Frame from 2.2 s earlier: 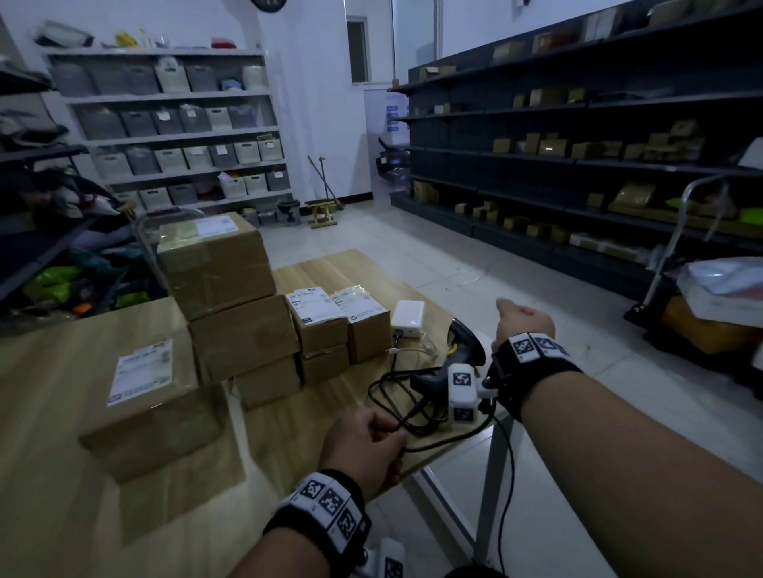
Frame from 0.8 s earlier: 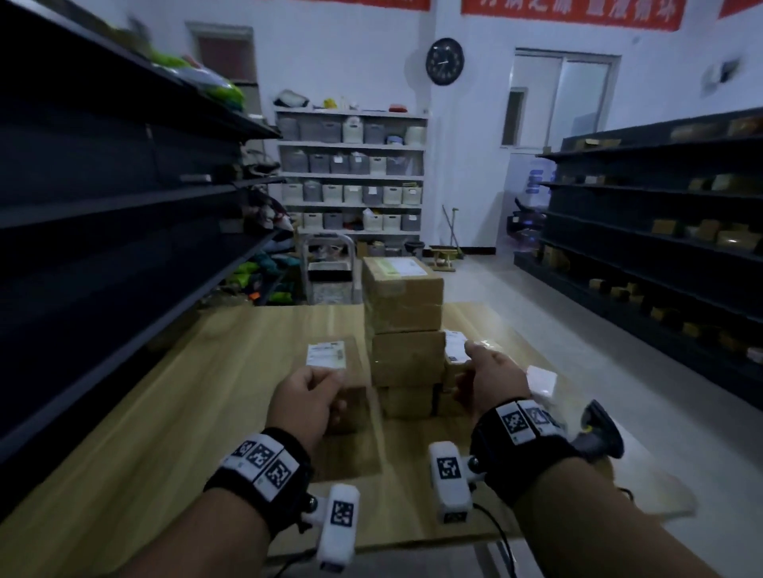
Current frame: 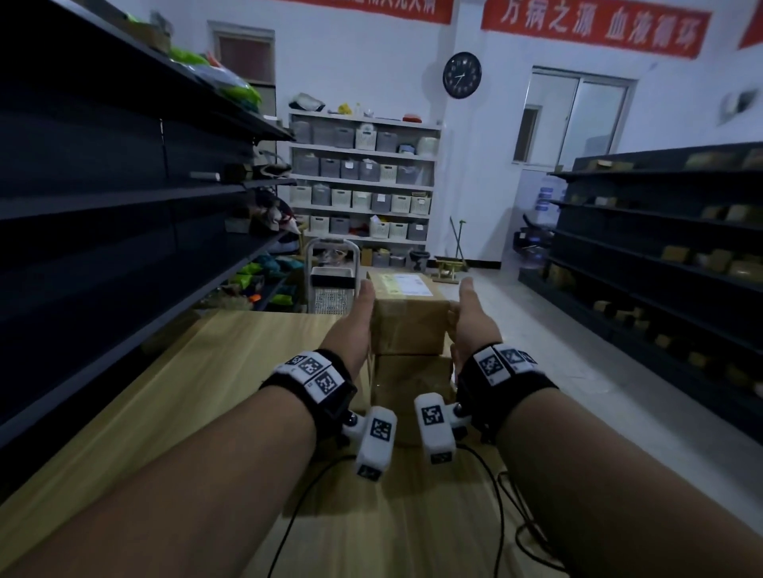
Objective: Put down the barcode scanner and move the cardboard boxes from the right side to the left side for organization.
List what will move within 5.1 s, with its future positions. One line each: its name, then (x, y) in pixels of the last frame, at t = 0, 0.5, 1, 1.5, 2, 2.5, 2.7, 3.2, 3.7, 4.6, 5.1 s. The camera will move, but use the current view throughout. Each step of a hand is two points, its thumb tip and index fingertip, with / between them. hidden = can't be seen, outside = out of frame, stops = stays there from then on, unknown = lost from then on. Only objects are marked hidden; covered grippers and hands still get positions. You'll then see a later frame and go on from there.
medium cardboard box with green-edged label: (409, 312) (264, 314) (158, 423) (167, 422) (168, 400) (145, 400) (145, 400) (145, 400) (145, 400) (139, 390) (130, 407)
medium cardboard box with white label: (321, 405) (321, 405) (321, 405) (321, 405) (321, 405) (321, 405) (321, 405) (329, 405) (245, 409) (224, 400) (218, 401)
left hand: (363, 274)/(389, 310) (191, 305)/(228, 324) (82, 417)/(108, 431) (129, 408)/(111, 407) (125, 396)/(118, 385) (204, 382)/(196, 376) (256, 396)/(261, 395) unknown
right hand: (467, 273)/(441, 315) (306, 286)/(294, 316) (186, 400)/(191, 431) (257, 355)/(261, 360) (265, 390)/(265, 388) (349, 401)/(347, 402) (361, 409)/(362, 408) (376, 414)/(371, 417) (290, 407)/(282, 417) (233, 413)/(248, 384) (236, 392)/(264, 362)

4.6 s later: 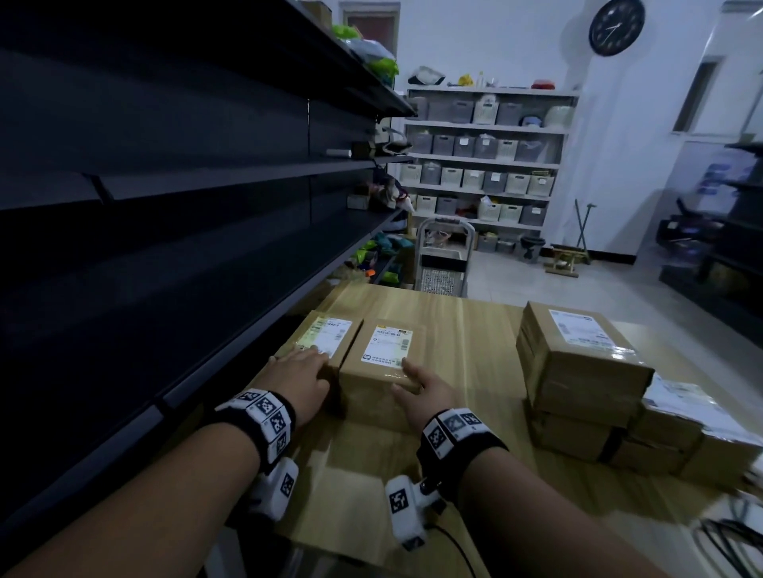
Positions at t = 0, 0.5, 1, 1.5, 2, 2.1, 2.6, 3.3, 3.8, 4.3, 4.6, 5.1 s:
medium cardboard box with green-edged label: (320, 348) (319, 372) stops
large cardboard box: (581, 360) (581, 360) (581, 360) (583, 357) (566, 356) (550, 349) (405, 306) (318, 313) stops
small cardboard box with white label: (570, 434) (570, 434) (570, 434) (570, 434) (570, 434) (570, 434) (570, 434) (570, 434) (570, 434) (570, 434) (570, 434) (592, 412)
left hand: (320, 376)/(325, 348) (321, 380)/(326, 335) (455, 377)/(437, 353) (568, 389)/(525, 346) (552, 415)/(534, 354) (526, 408)/(518, 347) (376, 332)/(376, 304) (274, 315)/(281, 309) (287, 312)/(279, 315) (436, 380)/(436, 388) (511, 408)/(511, 408) (545, 414)/(559, 412)
right hand: (393, 384)/(404, 358) (405, 365)/(425, 338) (556, 376)/(545, 386) (655, 365)/(668, 369) (630, 369)/(619, 368) (614, 362)/(606, 359) (445, 319)/(438, 315) (344, 312)/(342, 313) (383, 312)/(368, 328) (568, 368)/(544, 376) (645, 404)/(621, 414) (656, 410)/(618, 424)

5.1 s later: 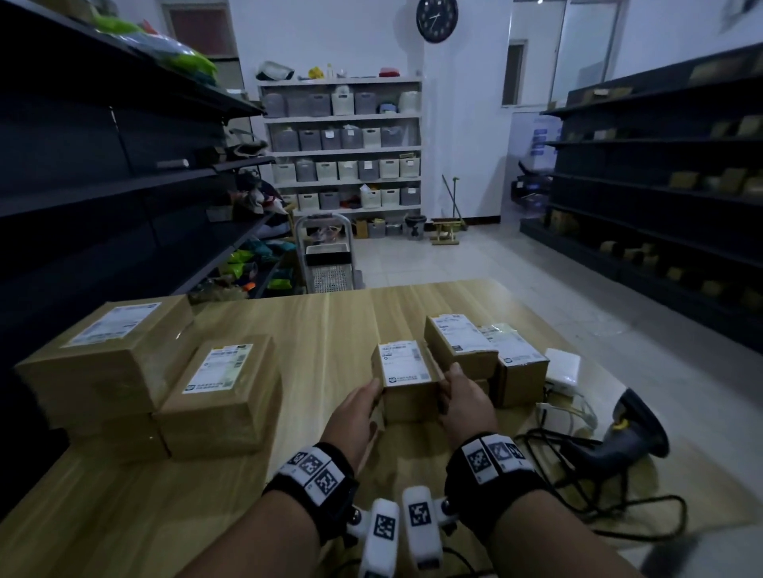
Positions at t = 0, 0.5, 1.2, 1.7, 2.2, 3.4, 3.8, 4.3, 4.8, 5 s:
small cardboard box with white label: (405, 379) (355, 368) (301, 410) (280, 400) (298, 418) stops
small flat cardboard box with white label: (460, 346) (460, 346) (460, 346) (460, 346) (460, 346) (448, 341) (328, 338) (282, 366) stops
left hand: (376, 392)/(389, 385) (332, 387)/(346, 376) (228, 397)/(241, 409) (241, 389)/(245, 394) (273, 367)/(281, 369) (432, 323)/(454, 350) (276, 325)/(314, 336) (223, 349)/(261, 361) (303, 331)/(324, 348) (373, 352)/(374, 369)
right hand: (453, 360)/(437, 380) (404, 366)/(391, 373) (338, 401)/(332, 407) (311, 379)/(301, 404) (375, 363)/(349, 378) (503, 325)/(483, 346) (381, 329)/(366, 342) (336, 347)/(322, 363) (432, 337)/(413, 353) (481, 346)/(463, 367)

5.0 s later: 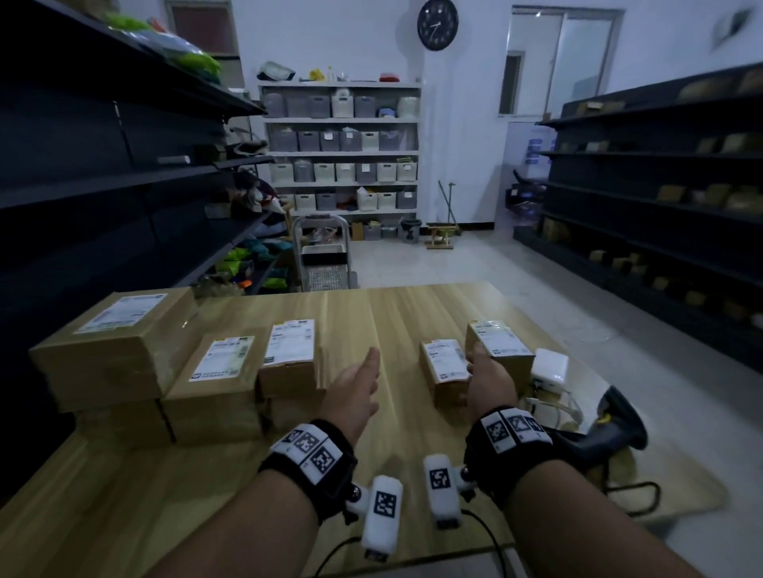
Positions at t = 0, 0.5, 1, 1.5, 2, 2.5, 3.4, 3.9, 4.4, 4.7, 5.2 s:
small flat cardboard box with white label: (445, 369) (455, 368) (440, 349) (258, 314) (190, 365) (192, 366) (196, 353) stops
left hand: (375, 344)/(374, 361) (428, 339)/(430, 362) (410, 333)/(429, 345) (199, 304)/(250, 315) (130, 357)/(161, 368) (67, 281)/(108, 308) (139, 302)/(141, 301) (312, 319)/(316, 343) (424, 330)/(426, 351) (457, 318)/(458, 350) (477, 322)/(488, 351)
right hand: (476, 342)/(459, 361) (496, 340)/(475, 370) (483, 341)/(463, 361) (318, 308)/(289, 331) (225, 338)/(229, 365) (198, 330)/(212, 320) (199, 348)/(199, 312) (380, 323)/(379, 316) (511, 328)/(512, 323) (519, 327)/(525, 331) (522, 331)/(521, 349)

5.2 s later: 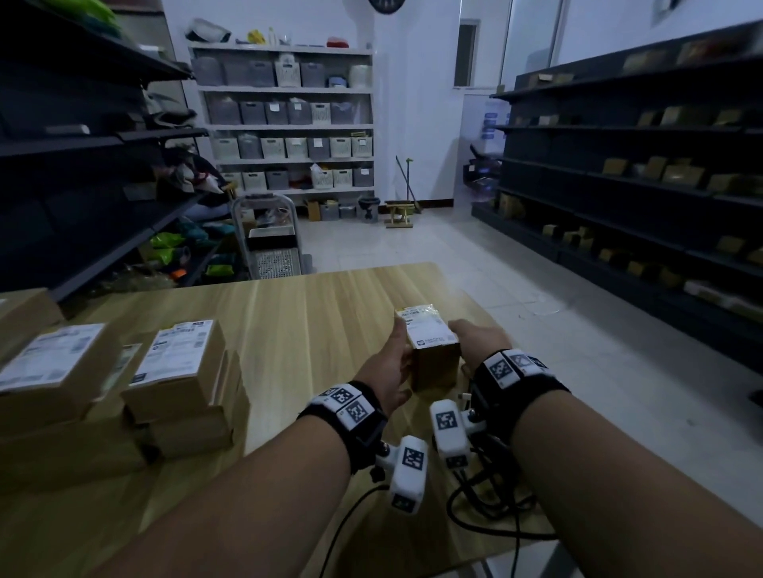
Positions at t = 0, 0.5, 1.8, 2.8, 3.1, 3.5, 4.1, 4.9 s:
small flat cardboard box with white label: (176, 368) (176, 368) (176, 368) (176, 368) (176, 368) (176, 368) (176, 368) (185, 341)
small tall cardboard box: (428, 347) (312, 306) outside outside (71, 303) (157, 308) (208, 320) (265, 335)
left hand: (399, 315)/(418, 345) (250, 296)/(301, 308) outside outside outside/(36, 300) (22, 274)/(133, 293) (125, 291)/(167, 317) (203, 363)/(200, 349)
right hand: (453, 321)/(454, 339) (354, 299)/(354, 295) outside/(32, 303) (73, 271)/(54, 297) (151, 256)/(121, 281) (222, 267)/(187, 284) (241, 297)/(245, 300) (289, 321)/(292, 328)

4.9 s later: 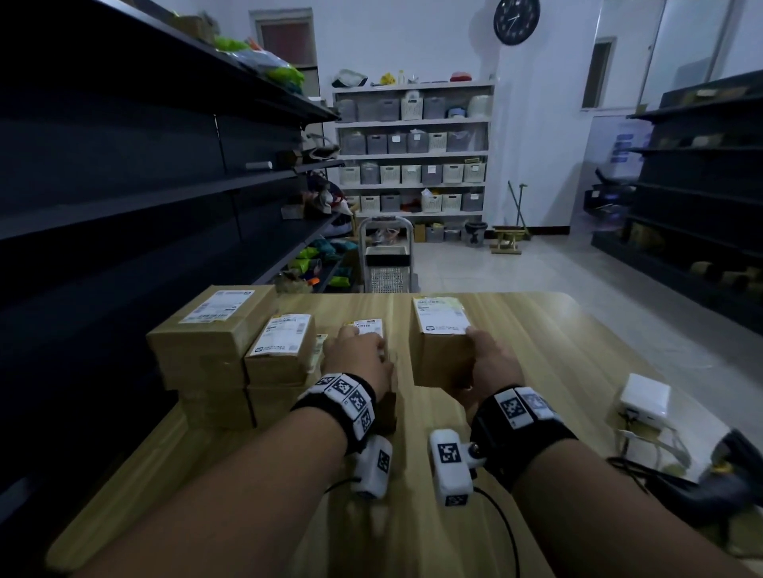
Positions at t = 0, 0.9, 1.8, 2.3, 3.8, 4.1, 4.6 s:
small flat cardboard box with white label: (367, 337) (287, 316) (288, 318) (288, 318) (288, 318) hidden hidden
small tall cardboard box: (441, 341) (389, 334) (367, 349) (360, 348) stops
left hand: (388, 357)/(382, 345) (296, 323)/(276, 297) (362, 365)/(359, 346) (328, 342)/(337, 343) (594, 410)/(590, 414) (666, 454)/(646, 446) (658, 504)/(639, 466)
right hand: (466, 332)/(465, 339) (403, 322)/(406, 333) (393, 347)/(389, 355) (386, 342)/(374, 358) outside outside outside/(752, 477)

